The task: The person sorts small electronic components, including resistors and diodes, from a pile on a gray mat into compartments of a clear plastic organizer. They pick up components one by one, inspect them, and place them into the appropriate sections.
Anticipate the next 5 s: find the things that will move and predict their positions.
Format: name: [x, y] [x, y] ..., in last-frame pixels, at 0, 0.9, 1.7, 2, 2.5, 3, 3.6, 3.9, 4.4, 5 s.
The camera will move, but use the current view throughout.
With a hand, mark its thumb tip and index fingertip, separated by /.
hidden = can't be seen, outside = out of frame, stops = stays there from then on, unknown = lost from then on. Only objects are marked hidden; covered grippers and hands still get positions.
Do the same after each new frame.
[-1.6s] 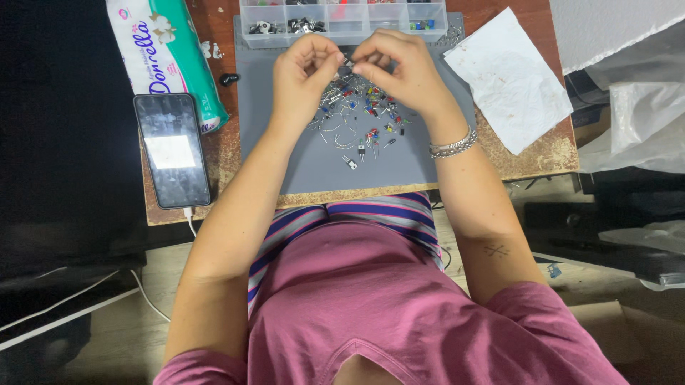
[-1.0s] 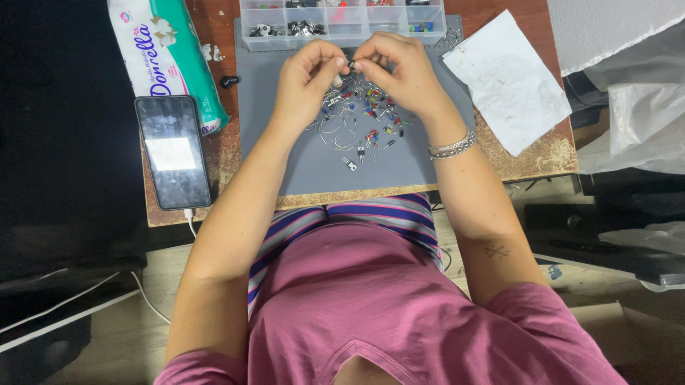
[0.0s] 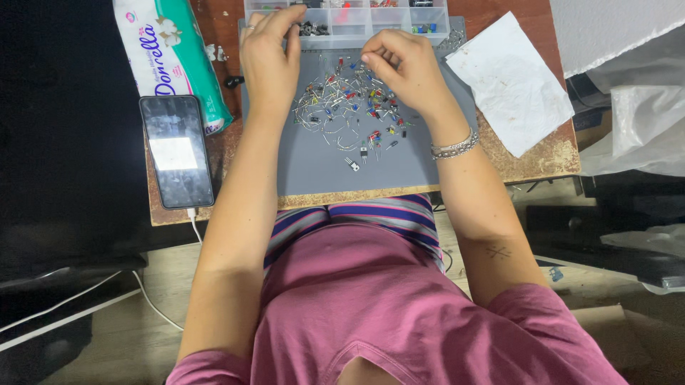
black three-legged transistor: [364, 152] [364, 151] [344, 68] [346, 66] [352, 64] stops
left hand: [292, 31]/[304, 12] [357, 155]/[370, 153] [340, 73]/[341, 66] [344, 73]/[341, 67] [346, 69]/[352, 55] [351, 70]/[351, 62] stops
right hand: [367, 57]/[369, 64] [371, 52]/[373, 56] [356, 66]/[359, 70] stops

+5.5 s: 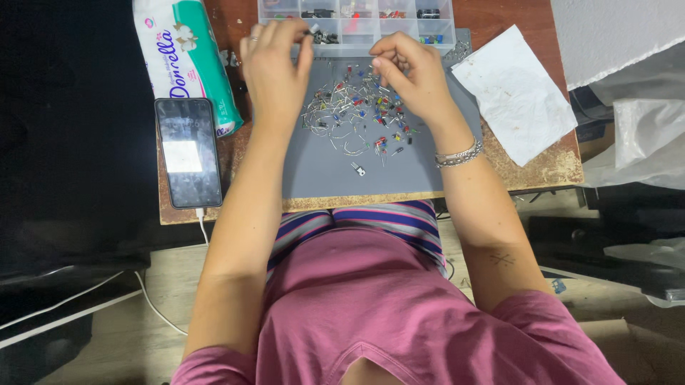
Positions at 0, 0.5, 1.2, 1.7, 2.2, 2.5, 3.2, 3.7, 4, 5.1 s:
metal-tabbed transistor: [359, 170] [359, 170] [362, 169] [372, 126] [358, 68] [363, 68] [333, 40] hidden hidden hidden
left hand: [308, 37]/[307, 31] [302, 47]/[305, 3] [364, 167]/[368, 159] [367, 130]/[368, 125] [360, 73]/[357, 69] [361, 68]/[361, 65] [329, 44]/[330, 47] [308, 39]/[315, 7] [314, 47]/[334, 30] [329, 64]/[309, 88]
right hand: [376, 61]/[373, 59] [369, 70]/[368, 74] [375, 63]/[377, 68] [376, 63]/[380, 67] [367, 67]/[368, 63] [366, 70]/[368, 72] [372, 65]/[368, 60] [378, 60]/[375, 63] [396, 41]/[392, 48] [489, 34]/[499, 17]

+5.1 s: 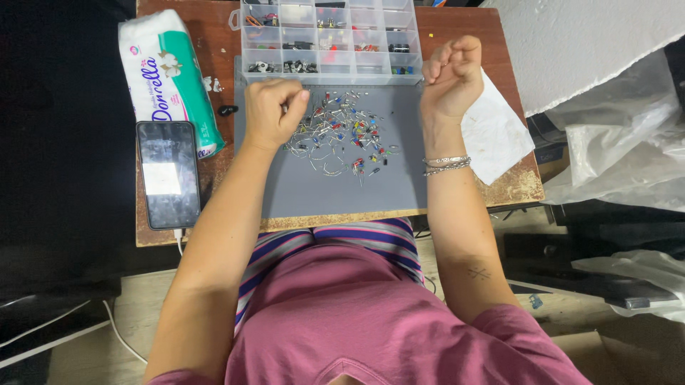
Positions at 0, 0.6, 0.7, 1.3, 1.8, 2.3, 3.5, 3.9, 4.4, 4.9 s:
tiny dark component: hidden [392, 111] [394, 112] [389, 118] [428, 47] [414, 50] hidden hidden hidden hidden
left hand: [306, 90]/[288, 112] [310, 88]/[291, 112] [314, 89]/[293, 114] [313, 89]/[293, 114] [308, 78]/[284, 105] [314, 78]/[317, 81] stops
right hand: [450, 67]/[458, 52] [396, 101]/[392, 99] [400, 112]/[394, 108] [394, 116]/[393, 113] [433, 51]/[428, 49] [420, 58]/[412, 52] [380, 118]/[377, 116] [388, 104]/[382, 104] [375, 121]/[372, 120] [379, 118]/[379, 115]

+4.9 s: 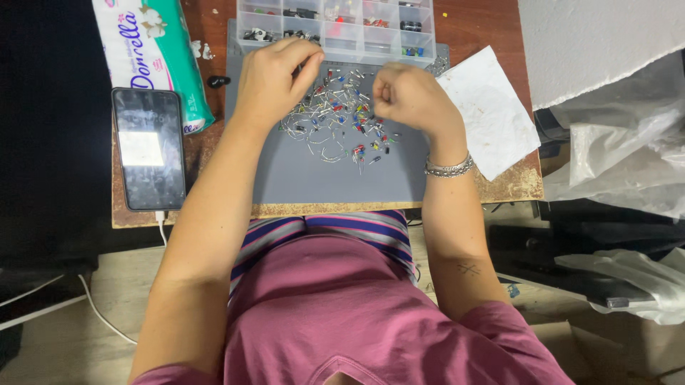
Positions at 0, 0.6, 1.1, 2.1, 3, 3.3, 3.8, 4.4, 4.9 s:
small dark leaded component: hidden hidden [370, 112] [413, 42] hidden hidden hidden hidden hidden
small dark leaded component: hidden hidden hidden hidden [376, 114] [359, 78] [346, 79] [418, 30] hidden
left hand: [316, 54]/[317, 60] [313, 54]/[316, 59] [316, 56]/[317, 60] [319, 58]/[320, 65] [321, 62]/[322, 67] [339, 76]/[336, 71] [338, 79]/[338, 77] [332, 67]/[331, 74] [331, 66]/[329, 71]
right hand: [384, 103]/[384, 101] [379, 102]/[377, 103] [376, 111]/[375, 108] [418, 44]/[412, 41] [384, 113]/[379, 108] [366, 82]/[364, 79] [347, 79]/[352, 71] [420, 37]/[422, 31] [434, 33]/[436, 30]

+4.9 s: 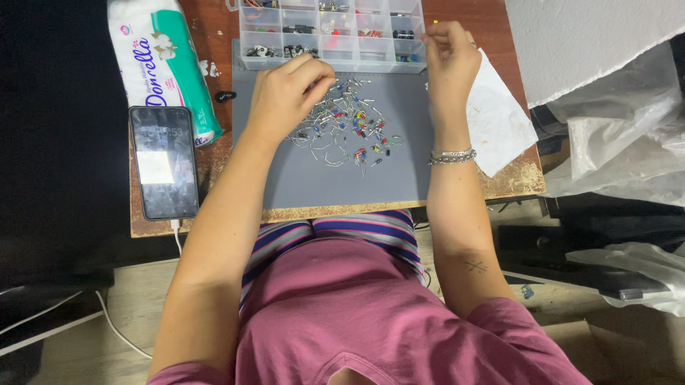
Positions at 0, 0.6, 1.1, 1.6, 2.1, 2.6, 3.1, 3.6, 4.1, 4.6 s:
left hand: [329, 75]/[328, 79] [312, 58]/[304, 74] [315, 60]/[311, 68] [303, 54]/[306, 57] [303, 53]/[305, 56] [276, 46]/[299, 57] [252, 56]/[293, 64] [349, 96]/[330, 107] [338, 86]/[317, 101] [338, 84]/[318, 98]
right hand: [426, 39]/[428, 36] [368, 66]/[369, 85] [371, 63]/[373, 84] [369, 62]/[373, 83] [369, 63]/[372, 85] [371, 62]/[374, 84] [381, 52]/[384, 79] [390, 47]/[392, 71] [400, 109]/[400, 110] [389, 135]/[389, 138]

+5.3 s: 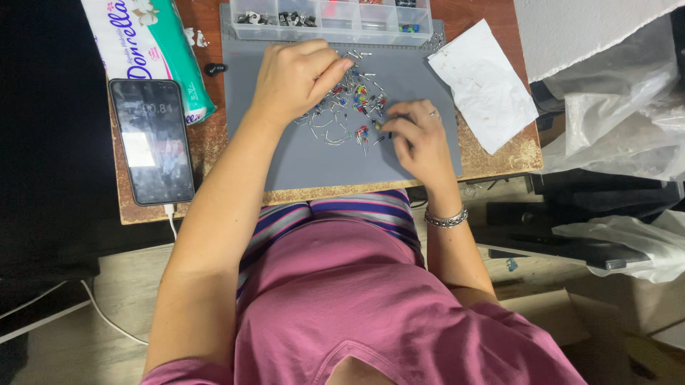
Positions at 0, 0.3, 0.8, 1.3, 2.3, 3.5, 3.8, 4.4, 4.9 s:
small black capacitor: [380, 139] [382, 134] [385, 125] [412, 74] [423, 9] hidden hidden hidden hidden
black cylindrical capacitor: hidden hidden hidden hidden hidden hidden [380, 85] [354, 42] [348, 45]
left hand: [347, 58]/[323, 73] [347, 58]/[322, 74] [347, 58]/[323, 73] [345, 59]/[319, 75] [346, 72]/[344, 70] [377, 110]/[367, 119] [376, 79]/[378, 85] [340, 40]/[343, 41] [343, 45]/[343, 43]
right hand: [401, 129]/[384, 133] [404, 119]/[392, 125] [387, 123]/[387, 123] [415, 75]/[413, 79] [428, 8]/[424, 15] [424, 6]/[421, 13] [422, 5]/[420, 12] [354, 44]/[357, 37] [351, 45]/[355, 39]

